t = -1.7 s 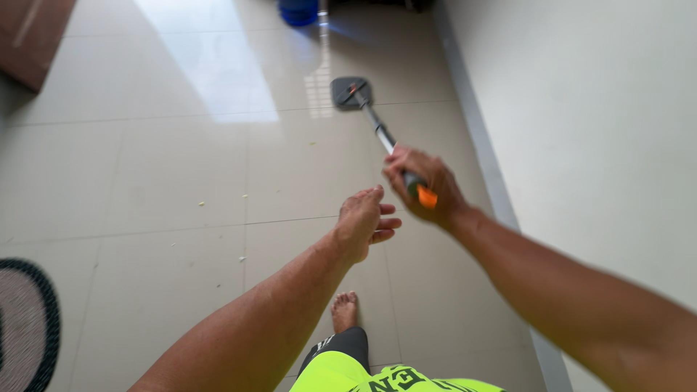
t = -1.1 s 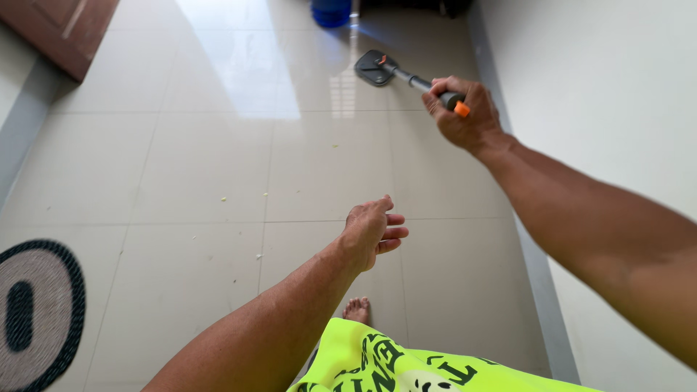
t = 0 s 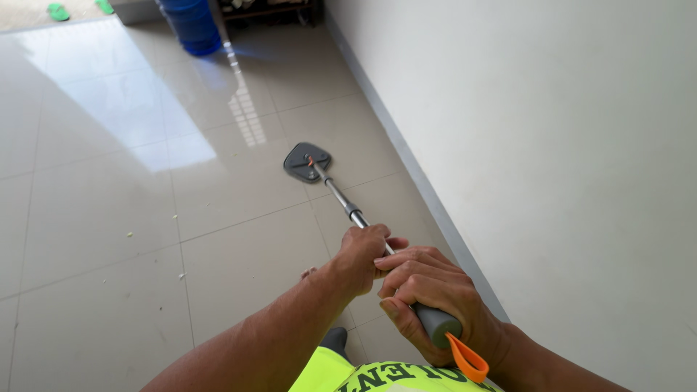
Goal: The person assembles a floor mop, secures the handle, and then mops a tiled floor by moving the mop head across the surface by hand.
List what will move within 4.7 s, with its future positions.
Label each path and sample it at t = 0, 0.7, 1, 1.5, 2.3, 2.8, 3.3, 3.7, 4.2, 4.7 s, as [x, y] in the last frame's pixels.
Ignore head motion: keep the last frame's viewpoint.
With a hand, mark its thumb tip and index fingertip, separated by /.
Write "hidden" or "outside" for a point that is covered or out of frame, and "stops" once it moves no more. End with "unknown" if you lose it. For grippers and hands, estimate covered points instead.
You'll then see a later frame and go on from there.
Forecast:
gray flat mop with metal handle and orange loop: [353, 212] [272, 82] [305, 82] [387, 192] [381, 176] [336, 64] [375, 108] [443, 192] [441, 191] [382, 95]
left hand: [384, 231]/[393, 242] [261, 184]/[280, 190] [282, 189]/[304, 199] [392, 203]/[406, 221] [397, 191]/[408, 215] [316, 196]/[331, 203] [363, 187]/[379, 198] [460, 200]/[472, 223] [458, 211]/[467, 232] [384, 187]/[387, 190]
right hand: [380, 304]/[394, 305] [271, 99]/[280, 100] [313, 98]/[320, 100] [427, 264]/[430, 254] [410, 233]/[421, 238] [339, 62]/[344, 67] [385, 128]/[389, 132] [505, 262]/[512, 264] [498, 270]/[508, 278] [398, 129]/[403, 125]

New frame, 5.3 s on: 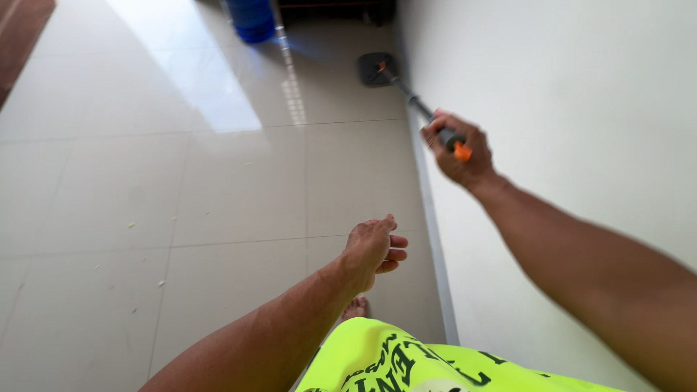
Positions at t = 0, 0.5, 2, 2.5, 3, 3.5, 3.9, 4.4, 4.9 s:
gray flat mop with metal handle and orange loop: [414, 100] [438, 224] [420, 101] [423, 215] [472, 243] [404, 147] [412, 93] [417, 212] [444, 258]
left hand: [389, 219]/[394, 230] [454, 232]/[464, 253] [392, 229]/[396, 233] [432, 217]/[446, 239] [500, 269]/[520, 292] [417, 219]/[421, 223] [382, 226]/[388, 231] [422, 221]/[427, 240] [476, 278]/[489, 296]
right hand: [423, 131]/[428, 133] [500, 340]/[514, 341] [433, 110]/[437, 119] [462, 307]/[474, 309] [566, 371]/[557, 370] [427, 181]/[429, 181] [424, 99]/[427, 101] [460, 282]/[462, 274] outside/[534, 384]

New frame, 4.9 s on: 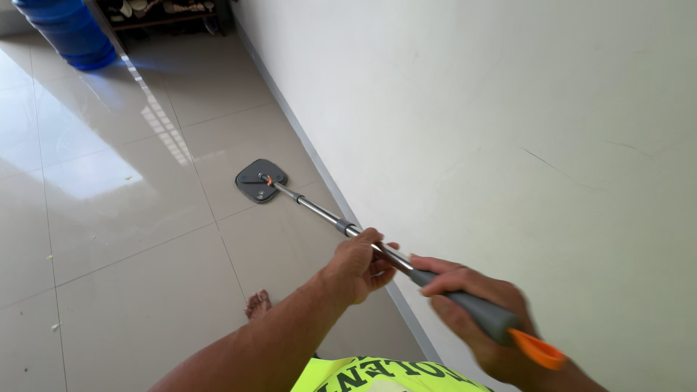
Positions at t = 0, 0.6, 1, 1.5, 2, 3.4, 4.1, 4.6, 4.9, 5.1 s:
gray flat mop with metal handle and orange loop: [345, 226] [259, 146] [250, 124] [310, 219] [322, 240] [239, 231] [258, 260] [118, 178] [71, 168] [77, 194]
left hand: [379, 238]/[392, 249] [293, 225]/[298, 226] [268, 228]/[274, 230] [322, 218]/[334, 232] [339, 242]/[345, 247] [256, 227]/[287, 239] [300, 264]/[309, 274] [169, 255]/[182, 253] [134, 274]/[134, 262] [139, 275]/[114, 252]
right hand: [441, 304]/[431, 298] [284, 172]/[287, 170] [263, 135]/[264, 135] [378, 279]/[383, 278] [406, 313]/[399, 305] [267, 309]/[266, 280] [329, 339]/[321, 341] [146, 206]/[152, 195] [80, 201]/[98, 194] [91, 235]/[106, 225]

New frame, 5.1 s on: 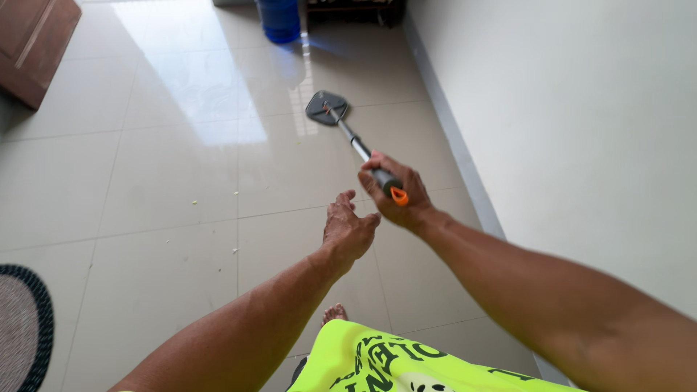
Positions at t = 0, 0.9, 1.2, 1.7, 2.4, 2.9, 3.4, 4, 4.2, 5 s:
gray flat mop with metal handle and orange loop: [356, 142] [427, 308] [340, 242] [297, 137] [318, 257] outside [270, 215] [254, 143] [256, 162] outside
left hand: [376, 218]/[350, 195] [497, 375]/[504, 351] [394, 305]/[397, 272] [329, 189]/[331, 175] [371, 310]/[368, 282] outside [335, 269]/[337, 245] [296, 200]/[300, 187] [301, 220]/[305, 205] outside
right hand: [360, 176]/[363, 171] outside/[452, 384] [347, 323]/[334, 302] [286, 180]/[282, 159] [312, 342]/[305, 312] outside [269, 287]/[244, 273] [239, 185]/[227, 172] [243, 211]/[228, 195] outside

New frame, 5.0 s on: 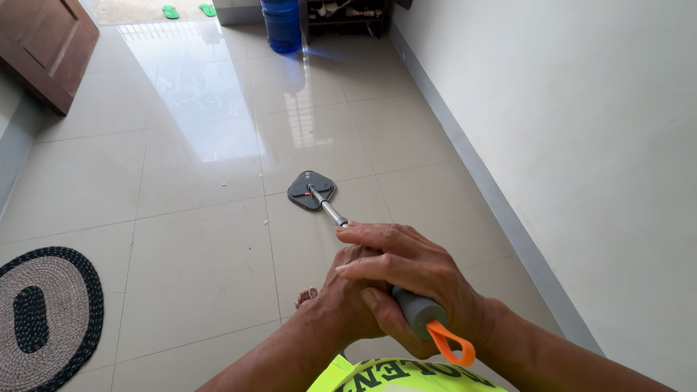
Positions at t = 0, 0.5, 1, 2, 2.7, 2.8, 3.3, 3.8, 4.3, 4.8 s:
gray flat mop with metal handle and orange loop: [340, 221] [304, 138] [285, 93] [250, 271] [224, 168] [239, 149] [255, 91] [307, 168] [321, 244] [235, 151]
left hand: [421, 302]/[421, 268] [355, 199]/[358, 184] [315, 139]/[318, 130] [339, 312]/[335, 285] [296, 206]/[290, 191] [299, 187]/[296, 176] [293, 134]/[296, 121] [354, 208]/[351, 180] [370, 307]/[355, 259] [275, 218]/[277, 186]
right hand: [372, 293]/[354, 274] [310, 176]/[296, 167] [281, 121]/[272, 107] [221, 390]/[213, 344] [218, 198]/[202, 186] [235, 172]/[222, 161] [253, 110]/[244, 96] [306, 217]/[300, 184] [332, 343]/[312, 315] [228, 212]/[220, 187]

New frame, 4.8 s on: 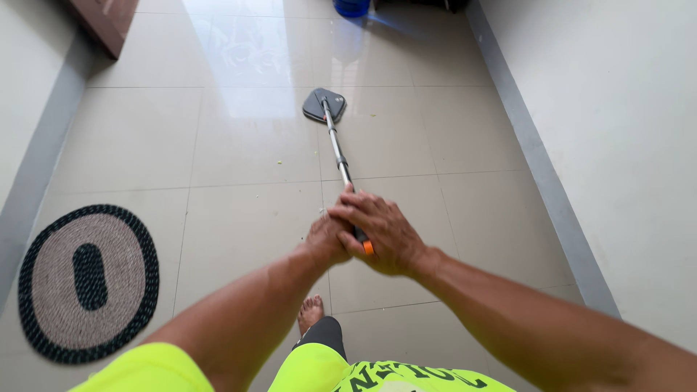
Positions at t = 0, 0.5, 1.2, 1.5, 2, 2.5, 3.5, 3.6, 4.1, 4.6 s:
gray flat mop with metal handle and orange loop: [342, 164] [327, 112] [416, 367] outside [325, 205] [319, 114] outside outside [273, 157] [256, 96]
left hand: [368, 238]/[372, 202] [355, 164]/[351, 144] outside outside [368, 299]/[372, 267] [340, 177]/[343, 164] outside outside [329, 227]/[334, 204] [277, 157]/[281, 146]
right hand: [343, 239]/[335, 209] [318, 153]/[319, 133] outside outside [333, 307]/[304, 273] [329, 168]/[305, 131] outside outside [291, 248]/[251, 207] [249, 153]/[226, 112]

